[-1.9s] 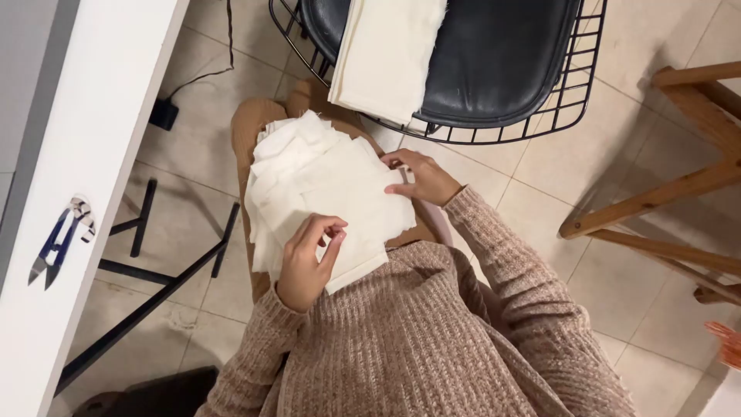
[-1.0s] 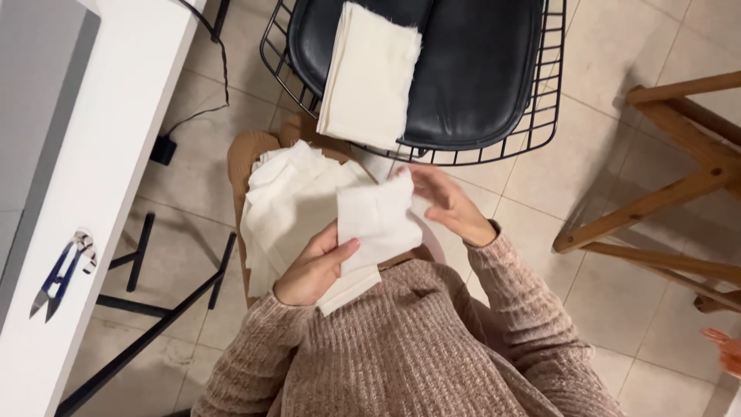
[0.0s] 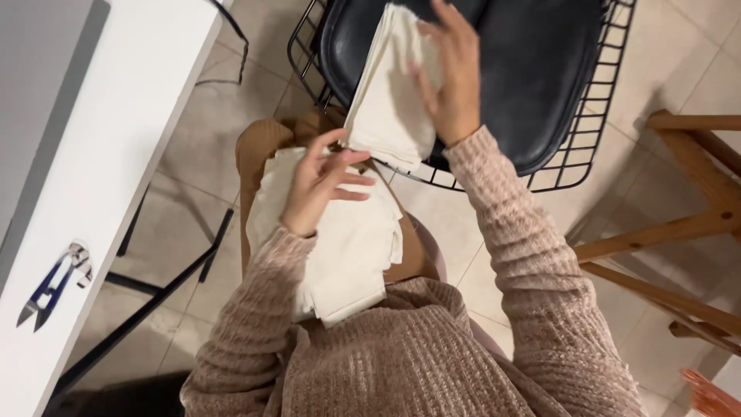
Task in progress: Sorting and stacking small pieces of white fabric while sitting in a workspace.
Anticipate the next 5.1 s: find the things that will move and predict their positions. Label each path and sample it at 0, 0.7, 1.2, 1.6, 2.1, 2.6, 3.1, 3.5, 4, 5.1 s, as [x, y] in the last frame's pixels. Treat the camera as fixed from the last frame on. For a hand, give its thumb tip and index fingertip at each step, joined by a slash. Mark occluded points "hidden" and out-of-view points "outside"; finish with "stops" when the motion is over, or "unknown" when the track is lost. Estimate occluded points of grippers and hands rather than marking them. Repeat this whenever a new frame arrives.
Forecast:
cream fabric piece: [391, 90] [422, 107] [422, 107] [422, 107] [422, 107] [422, 107] [422, 107] hidden hidden hidden
cream fabric piece: [342, 237] [342, 237] [354, 244] [350, 253] [329, 204] [360, 249] [394, 246] [421, 109] [413, 92] [413, 92]
cream fabric piece: hidden hidden hidden hidden hidden hidden hidden [347, 259] [347, 259] [379, 174]
left hand: [346, 157]/[346, 130] [334, 223]/[330, 201] [342, 227]/[336, 222] [351, 263]/[324, 243] [301, 196]/[307, 168] [310, 221]/[327, 208] [380, 245]/[391, 212] [383, 170]/[390, 144] [307, 186]/[312, 185] [366, 235]/[350, 221]
right hand: [411, 61]/[419, 27] [386, 207]/[390, 194] [371, 212]/[377, 202] [371, 225]/[372, 214] [380, 234]/[382, 196] [320, 310]/[323, 285] [414, 213]/[412, 190] [442, 56]/[449, 44] [435, 76]/[445, 75] [394, 198]/[398, 173]

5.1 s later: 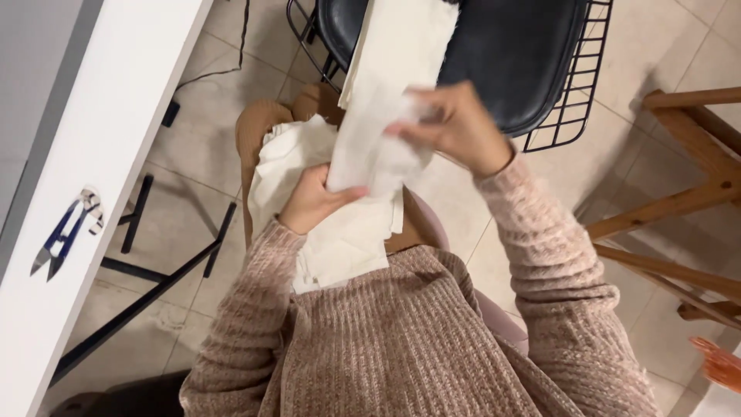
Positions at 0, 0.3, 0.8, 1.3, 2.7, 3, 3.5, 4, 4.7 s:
blue thread snips: [67, 232] [67, 232] [67, 232] [67, 232] [67, 232] [67, 232] [67, 232] [118, 221] [457, 128]
cream fabric piece: [380, 137] [410, 59] [407, 57] [407, 57] hidden hidden hidden hidden hidden
cream fabric piece: hidden [355, 189] [355, 189] [351, 203] [409, 43] [395, 33] [412, 53] stops
left hand: [370, 188]/[355, 179] [383, 121]/[383, 117] [321, 140]/[327, 130] [306, 176]/[309, 161] [374, 108]/[383, 102] [367, 89]/[376, 96] [295, 170]/[310, 146] [313, 236]/[315, 215] [419, 155]/[386, 134]
right hand: [394, 137]/[396, 114] [428, 12]/outside [423, 41]/[426, 22] [380, 154]/[385, 140] outside outside [415, 24]/outside [118, 213]/[99, 213] [458, 140]/[468, 116]

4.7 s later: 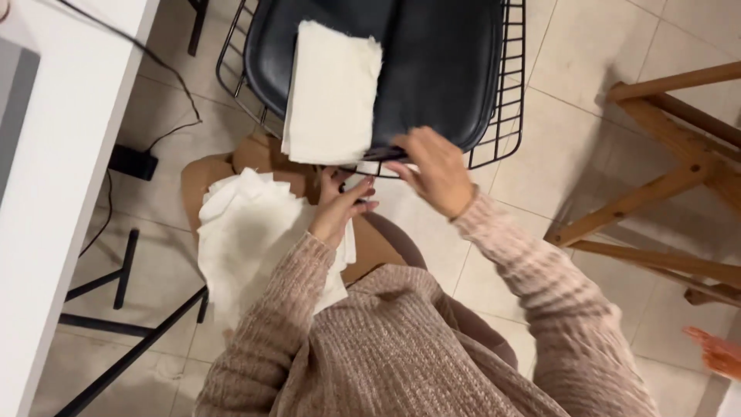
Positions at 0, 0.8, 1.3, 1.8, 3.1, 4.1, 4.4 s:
blue thread snips: [388, 153] [381, 155] [381, 155] [195, 203] [18, 246] stops
white fabric piece: hidden hidden hidden hidden [304, 256] [419, 138] [405, 117]
left hand: [370, 181]/[341, 165] [383, 165]/[387, 192] [385, 178]/[387, 201] [194, 368]/[209, 377] [270, 260]/[264, 264] [391, 181]/[390, 162] [363, 186]/[368, 166]
right hand: [387, 166]/[392, 141] [387, 155]/[395, 148] [387, 156]/[395, 150] [193, 216]/[178, 187] [293, 107]/[273, 64] [429, 105]/[431, 87] [419, 69]/[414, 29]

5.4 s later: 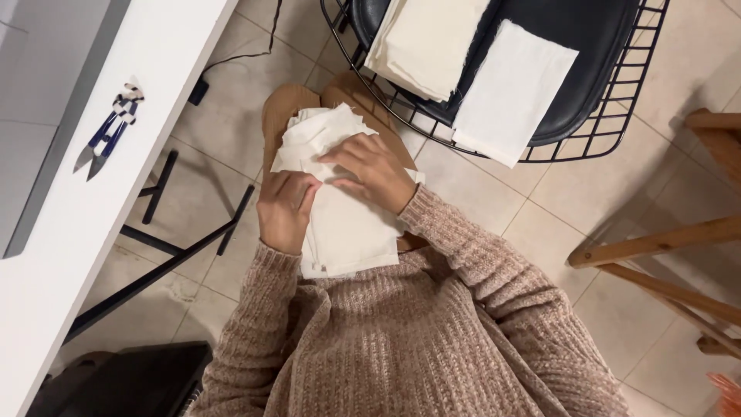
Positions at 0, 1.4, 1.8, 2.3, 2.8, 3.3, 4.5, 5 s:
blue thread snips: [109, 130] [109, 130] [109, 130] [109, 130] [109, 130] [109, 130] [111, 162] [376, 146]
white fabric piece: [351, 218] [514, 98] [516, 100] [516, 100] [516, 100] hidden hidden hidden
white fabric piece: hidden hidden [350, 209] [350, 211] [477, 122] [515, 101] [498, 105] [498, 105]
left hand: [321, 183]/[318, 182] [479, 161]/[475, 156] [319, 162]/[309, 154] [333, 169]/[326, 155] [441, 183]/[440, 159] [481, 150]/[482, 143] [436, 154]/[434, 151] [376, 158]/[383, 137]
right hand: [326, 187]/[316, 159] [534, 56]/[531, 16] [430, 126]/[431, 111] [330, 178]/[332, 161] [532, 108]/[530, 95] [558, 73]/[572, 46] [127, 125]/[113, 109] [371, 171]/[367, 163]

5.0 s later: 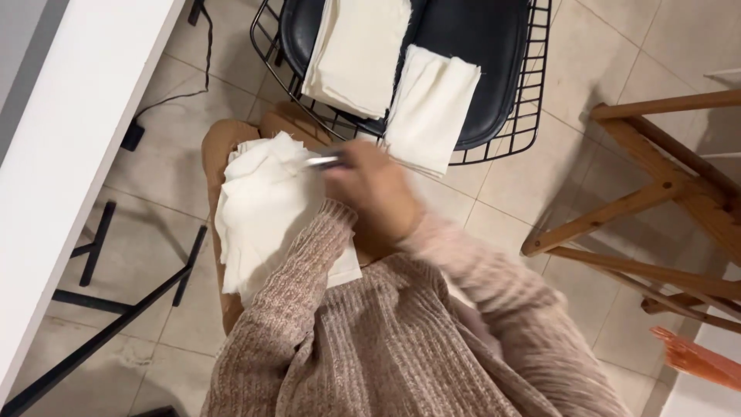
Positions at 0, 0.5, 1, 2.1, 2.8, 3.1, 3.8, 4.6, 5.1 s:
blue thread snips: [330, 160] [399, 155] [420, 145] [487, 30] stops
white fabric piece: [432, 110] [432, 110] [432, 110] [423, 109] [416, 95] [416, 95] hidden hidden hidden
white fabric piece: hidden hidden hidden hidden [307, 231] [313, 228] [436, 123] [426, 94] [426, 94]
white fabric piece: hidden hidden hidden hidden hidden hidden hidden [304, 229] [393, 194]
left hand: [333, 172]/[337, 152] [383, 157]/[383, 156] [376, 170]/[377, 169] [192, 241]/[178, 224] [280, 203]/[269, 187] [289, 195]/[282, 186] [409, 172]/[404, 166] [278, 194]/[264, 189] [372, 226]/[365, 224]
right hand: [329, 184]/[324, 178] [405, 166]/[417, 163] [422, 150]/[433, 145] [452, 82]/[461, 75] [391, 110]/[383, 100] [316, 184]/[309, 172] [442, 83]/[451, 74] [289, 188]/[284, 169] [404, 160]/[399, 149]

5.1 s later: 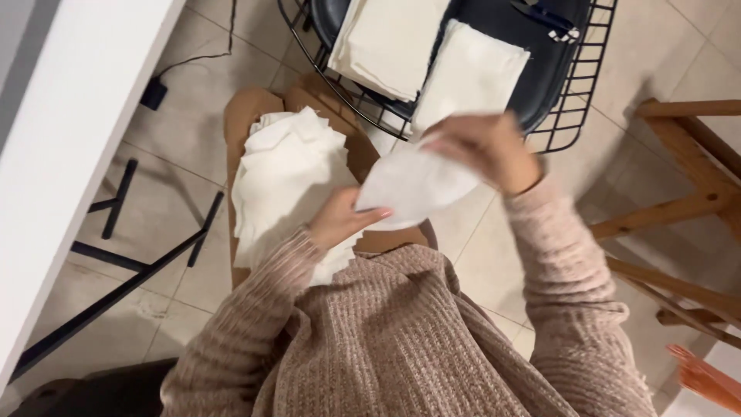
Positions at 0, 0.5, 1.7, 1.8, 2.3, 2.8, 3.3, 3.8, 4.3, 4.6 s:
white fabric piece: [415, 185] [472, 90] [490, 42] hidden hidden hidden hidden hidden hidden hidden
white fabric piece: hidden hidden [455, 141] [481, 108] [479, 93] stops
white fabric piece: hidden hidden hidden hidden hidden [308, 198] [301, 178] [343, 182] [390, 158] [388, 191]
left hand: [387, 216]/[380, 212] [437, 177]/[434, 155] [417, 187]/[416, 170] [437, 166]/[438, 150] [376, 183]/[382, 164] [295, 162]/[290, 159] [283, 211]/[336, 206] [291, 174]/[326, 150] [322, 183]/[317, 181] [332, 191]/[370, 194]
right hand: [431, 151]/[427, 138] [498, 41]/[501, 20] [482, 93]/[480, 78] [512, 57]/[520, 35] [502, 26]/outside [294, 175]/[282, 135] [313, 214]/[306, 183] [413, 231]/[434, 160] [443, 176]/[435, 171] [371, 263]/[352, 231]

